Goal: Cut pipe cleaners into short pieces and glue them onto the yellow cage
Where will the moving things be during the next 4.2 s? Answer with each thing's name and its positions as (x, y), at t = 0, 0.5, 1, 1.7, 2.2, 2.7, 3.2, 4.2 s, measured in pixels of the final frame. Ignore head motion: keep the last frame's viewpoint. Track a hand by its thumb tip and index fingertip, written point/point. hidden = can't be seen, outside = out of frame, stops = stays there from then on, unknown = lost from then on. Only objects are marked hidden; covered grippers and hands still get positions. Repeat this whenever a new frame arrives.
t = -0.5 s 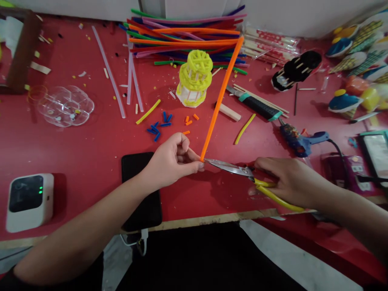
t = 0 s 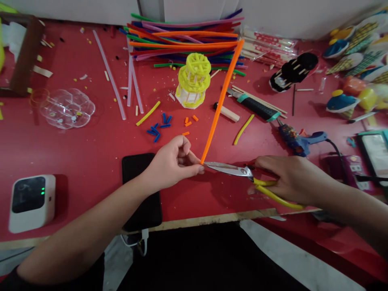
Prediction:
long orange pipe cleaner: (221, 101) (220, 102) (205, 99) (205, 99) (215, 87) (224, 96) (212, 86) (185, 111)
scissors with yellow and red handles: (249, 173) (247, 172) (246, 175) (250, 160) stops
left hand: (204, 170)/(185, 155) (204, 169)/(181, 157) (204, 171)/(184, 158) (198, 149)/(196, 140) (195, 145)/(195, 136) (198, 147)/(193, 141) (204, 157)/(196, 146) (199, 152)/(180, 145)
right hand: (245, 187)/(261, 177) (243, 182)/(261, 175) (241, 179)/(260, 182) (242, 137)/(247, 141) (204, 110)/(206, 119) (209, 141)/(199, 145) (206, 148)/(198, 156) (199, 149)/(184, 144)

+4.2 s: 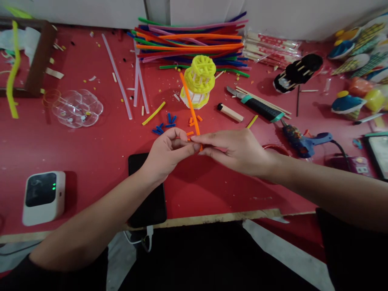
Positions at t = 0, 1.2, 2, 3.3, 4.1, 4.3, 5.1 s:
long orange pipe cleaner: (192, 110) (199, 93) (220, 78) (241, 103) (220, 94) (220, 94) (217, 81)
scissors with yellow and red handles: (269, 148) (269, 148) hidden (252, 172) (253, 168) (252, 157) (253, 157)
bunch of short orange pipe cleaner pieces: hidden hidden (196, 147) (203, 158) (203, 159) (198, 147) (192, 141)
left hand: (204, 151)/(185, 144) (205, 153)/(188, 148) (204, 151)/(182, 145) (207, 167)/(192, 156) (207, 164)/(194, 155) (205, 152)/(200, 144) (204, 146)/(192, 138)

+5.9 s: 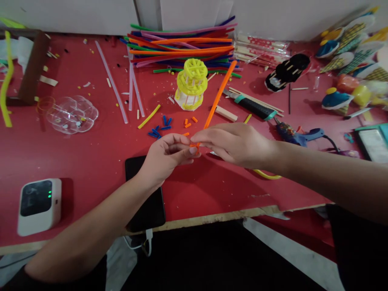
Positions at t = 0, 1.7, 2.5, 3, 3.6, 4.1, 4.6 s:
long orange pipe cleaner: (216, 103) (197, 86) (223, 101) (227, 109) (213, 120) (213, 120) (211, 116)
scissors with yellow and red handles: (257, 171) hidden (249, 166) (250, 168) (247, 173) (256, 148) (255, 150)
bunch of short orange pipe cleaner pieces: (194, 145) (188, 144) (196, 153) (198, 157) (199, 160) (194, 150) (192, 145)
left hand: (202, 150)/(188, 146) (196, 148)/(176, 147) (202, 158)/(182, 157) (203, 163)/(186, 159) (203, 166)/(187, 159) (201, 153)/(199, 145) (201, 149)/(196, 144)

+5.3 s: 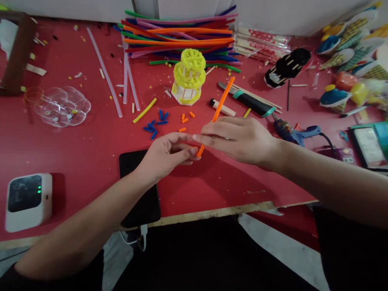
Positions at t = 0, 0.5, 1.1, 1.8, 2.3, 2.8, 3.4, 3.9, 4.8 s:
long orange pipe cleaner: (216, 116) (196, 113) (195, 108) (201, 96) (199, 92) (215, 106) (222, 108) (213, 116) (199, 97)
scissors with yellow and red handles: (251, 146) (251, 146) (251, 146) (251, 146) (251, 146) (261, 157) (243, 162) (242, 166) (259, 151)
bunch of short orange pipe cleaner pieces: hidden hidden hidden (189, 146) (186, 144) (191, 149) (193, 153) (193, 154) hidden
left hand: (205, 154)/(197, 143) (202, 153)/(193, 142) (201, 151)/(186, 144) (198, 150)/(173, 146) (194, 148)/(171, 147) (194, 152)/(175, 149) (196, 158)/(178, 153) (196, 159)/(178, 153) (191, 152)/(196, 153)
right hand: (207, 139)/(195, 139) (204, 142)/(184, 137) (194, 153)/(184, 144) (218, 147)/(213, 137) (263, 155)/(259, 150) (257, 163)/(265, 160) (242, 172)/(251, 165) (236, 177)/(252, 174) (260, 159)/(264, 156)

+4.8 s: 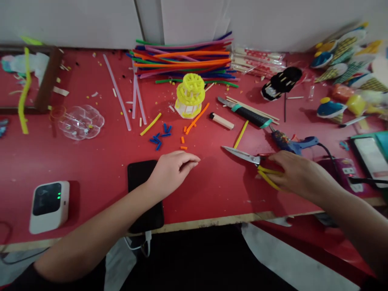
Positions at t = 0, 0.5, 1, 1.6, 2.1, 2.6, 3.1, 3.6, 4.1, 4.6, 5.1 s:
scissors with yellow and red handles: (258, 161) (278, 162) stops
yellow tiered cage: (190, 96) (190, 96) (189, 95) (185, 72) (186, 133) (179, 133) (183, 134) (183, 133) (183, 133) (181, 132) (165, 122)
blue hot glue gun: (291, 145) (289, 145) (287, 145) (349, 119) (304, 134) (242, 155) (240, 155) (240, 154) (239, 153) (237, 152) (234, 130)
left hand: (194, 162)/(198, 162) (192, 149)/(193, 148) (185, 115)/(173, 75) (193, 94)/(178, 63) (195, 154)/(173, 118) (190, 151)/(169, 118) (190, 153)/(172, 117) (190, 153)/(173, 117) (189, 152)/(171, 116) (188, 150)/(169, 115) (181, 137)/(156, 119)
right hand: (260, 168)/(265, 165) (272, 136)/(261, 134) (306, 147)/(289, 140) (343, 128)/(346, 113) unknown

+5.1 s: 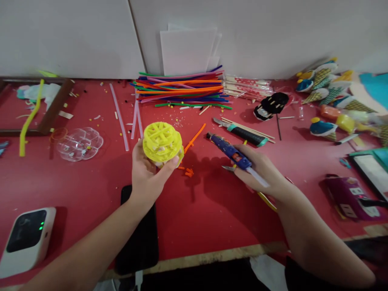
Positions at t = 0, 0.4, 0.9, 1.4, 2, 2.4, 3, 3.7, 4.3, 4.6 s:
yellow tiered cage: (163, 145) (162, 145) (157, 144) (155, 147) (158, 147) (160, 145) (165, 148) (174, 151) (179, 155) (181, 155)
blue hot glue gun: (232, 152) (253, 159) (249, 171) (253, 176) stops
short orange pipe cleaner piece: hidden hidden hidden hidden hidden (188, 169) (191, 167) (201, 158) (197, 163) (195, 168)
left hand: (179, 159)/(154, 141) (175, 158)/(155, 143) (172, 157)/(152, 140) (171, 161)/(141, 137) (173, 161)/(145, 136) (174, 161)/(149, 135) (181, 165)/(155, 139) (189, 173)/(161, 142) (191, 176)/(167, 143) (192, 177)/(168, 143)
right hand: (234, 167)/(226, 156) (267, 164)/(250, 153) (272, 173)/(249, 161) (200, 173)/(191, 171) (196, 171)/(188, 175) (189, 176)/(184, 176) (200, 167)/(186, 169) (200, 162)/(201, 158) (197, 167)/(196, 164) (196, 169)/(194, 169)

